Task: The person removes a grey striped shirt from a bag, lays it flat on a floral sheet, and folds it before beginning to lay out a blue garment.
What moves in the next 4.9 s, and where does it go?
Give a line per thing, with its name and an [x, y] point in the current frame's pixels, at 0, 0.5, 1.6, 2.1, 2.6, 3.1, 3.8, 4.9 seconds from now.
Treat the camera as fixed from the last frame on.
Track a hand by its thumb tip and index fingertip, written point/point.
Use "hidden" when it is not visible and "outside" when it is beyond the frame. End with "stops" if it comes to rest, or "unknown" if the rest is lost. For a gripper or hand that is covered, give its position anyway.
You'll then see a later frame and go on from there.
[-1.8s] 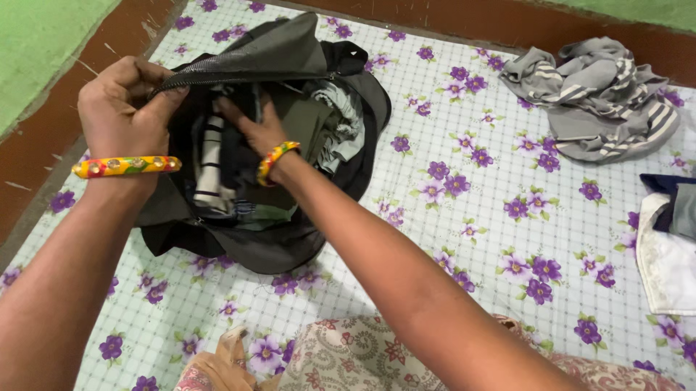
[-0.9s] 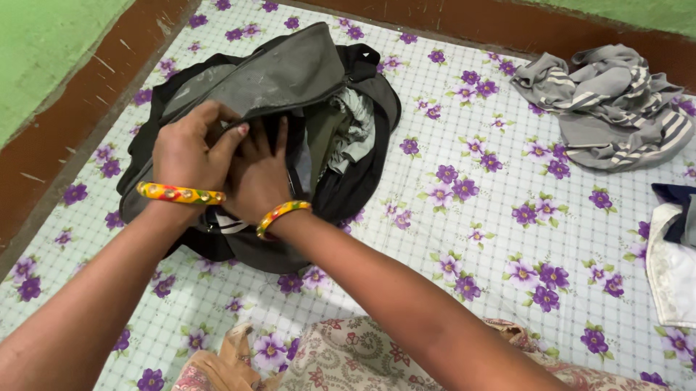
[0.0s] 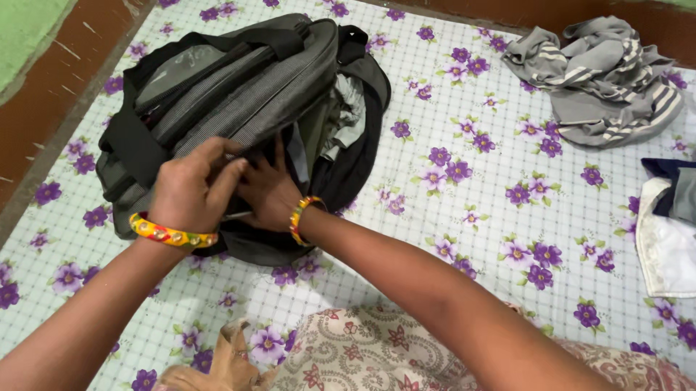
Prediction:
dark grey duffel bag: [241, 130] [248, 134] [331, 131] stops
grey striped polo shirt: [598, 83] [598, 83] [602, 73] [609, 144] [664, 93] outside outside [561, 208]
left hand: [242, 162]/[236, 151] [262, 176]/[261, 150] [498, 212]/[487, 206] [462, 197]/[457, 195] [399, 60]/[384, 53] [513, 176]/[496, 143] [612, 97]/[626, 72] [360, 157]/[348, 158]
right hand: [236, 202]/[226, 164] [232, 195]/[221, 171] [524, 159]/[521, 153] [538, 188]/[551, 150] outside [634, 201]/[641, 189] [523, 198]/[524, 181] [673, 170]/[665, 162]

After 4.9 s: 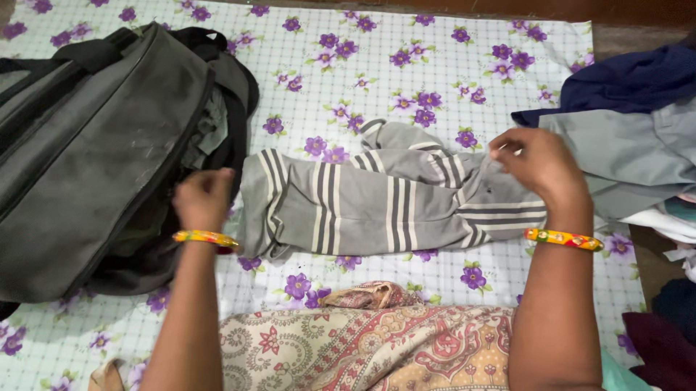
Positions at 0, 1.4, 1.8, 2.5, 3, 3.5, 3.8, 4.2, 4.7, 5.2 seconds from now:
grey striped polo shirt: [386, 201] hidden [352, 68] [366, 201] [352, 194] [329, 199] [319, 207] [317, 209] [311, 206] [310, 208]

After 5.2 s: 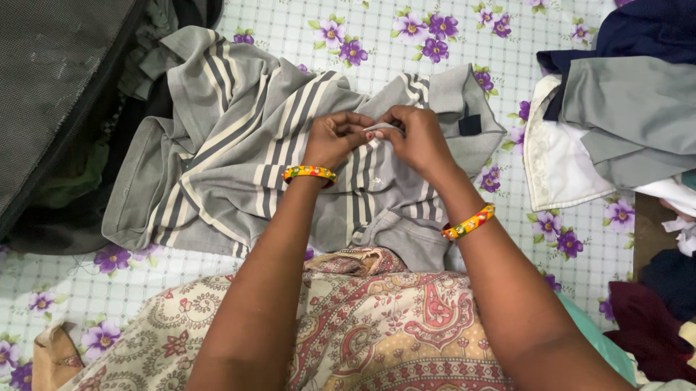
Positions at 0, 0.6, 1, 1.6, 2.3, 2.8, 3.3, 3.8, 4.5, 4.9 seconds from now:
left hand: [372, 139]/[373, 125] [369, 134]/[356, 119] [379, 138]/[364, 116] [366, 139]/[361, 123] [374, 141]/[378, 137] [402, 142]/[397, 124] [401, 128]/[396, 126] [394, 121]/[397, 117] [390, 112]/[392, 107] [397, 125]/[395, 113]
right hand: [377, 130]/[385, 124] [381, 139]/[386, 131] [380, 133]/[385, 127] [380, 134]/[382, 131] [417, 164]/[423, 153] [422, 149]/[424, 139] [423, 135]/[412, 125] [406, 126]/[413, 116] [402, 118]/[402, 110] [406, 115]/[409, 112]

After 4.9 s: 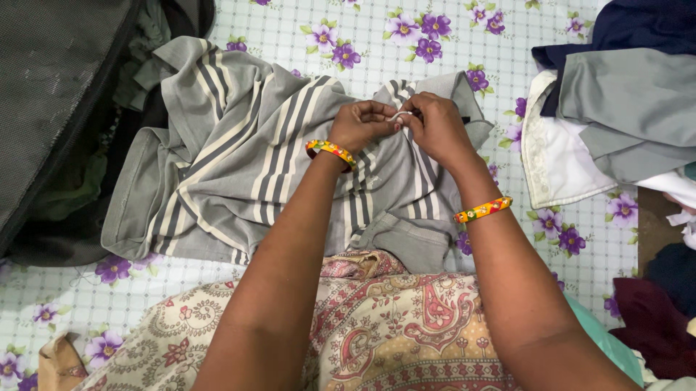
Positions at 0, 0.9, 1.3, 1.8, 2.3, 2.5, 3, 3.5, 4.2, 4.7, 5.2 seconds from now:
grey striped polo shirt: [296, 165] [301, 166] [303, 169] [303, 171] [304, 173] [302, 173] [314, 171] [337, 155] [351, 168] [343, 164] [368, 181]
left hand: [394, 126]/[393, 114] [396, 125]/[394, 117] [396, 126]/[396, 118] [395, 127]/[395, 121] [392, 128]/[396, 126] [395, 123]/[394, 124] [320, 122]/[319, 111] [164, 23]/[135, 23] [204, 132]/[199, 121] [246, 197]/[238, 168] [203, 204]/[198, 208]
right hand: [403, 116]/[406, 112] [399, 125]/[405, 112] [403, 126]/[406, 116] [406, 127]/[409, 120] [409, 116]/[416, 117] [415, 117]/[419, 116] [499, 130]/[506, 123] [567, 74]/[569, 63] [556, 96]/[551, 82] [460, 107]/[453, 95] [554, 307]/[554, 276]

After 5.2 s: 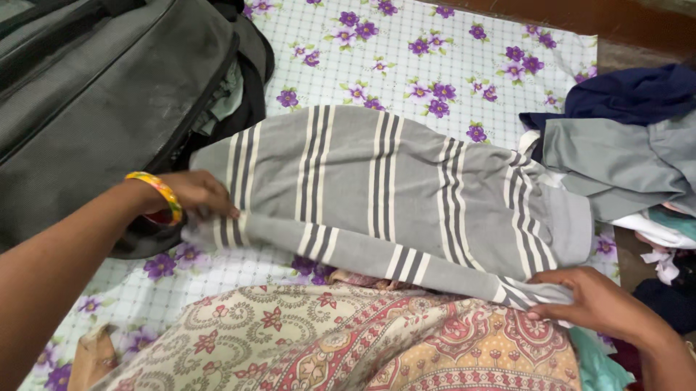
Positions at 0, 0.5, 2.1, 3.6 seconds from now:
grey striped polo shirt: [381, 201] [383, 203] [420, 16] [372, 153]
left hand: [233, 211]/[226, 215] [226, 233]/[223, 221] [141, 15]/[125, 15] [238, 251]/[254, 236]
right hand: [543, 318]/[542, 293] [552, 301]/[543, 275] [690, 183]/outside [552, 242]/[554, 220]

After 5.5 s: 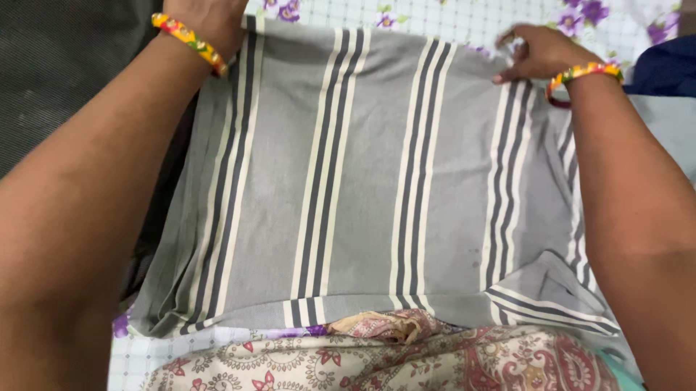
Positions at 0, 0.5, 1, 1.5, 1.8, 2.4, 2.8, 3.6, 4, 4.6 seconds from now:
grey striped polo shirt: [375, 185] [383, 256] [383, 243] [391, 219] [376, 247] [380, 242] [381, 192] [384, 203] [387, 207] [386, 200]
left hand: [231, 21]/[236, 6] [238, 179]/[245, 168] [248, 183]/[246, 178] [207, 92]/[206, 76] [188, 111]/[199, 83] [226, 135]/[237, 114] [200, 85]/[160, 89] [222, 147]/[225, 136] [249, 152]/[236, 140] [334, 163]/[318, 114]
right hand: [494, 74]/[504, 45] [503, 237]/[503, 232] [481, 168]/[495, 166] outside [548, 255]/[550, 252] [528, 172]/[544, 155] [567, 118]/[594, 102] [600, 148]/[603, 144] [548, 210]/[546, 187] [485, 151]/[514, 119]

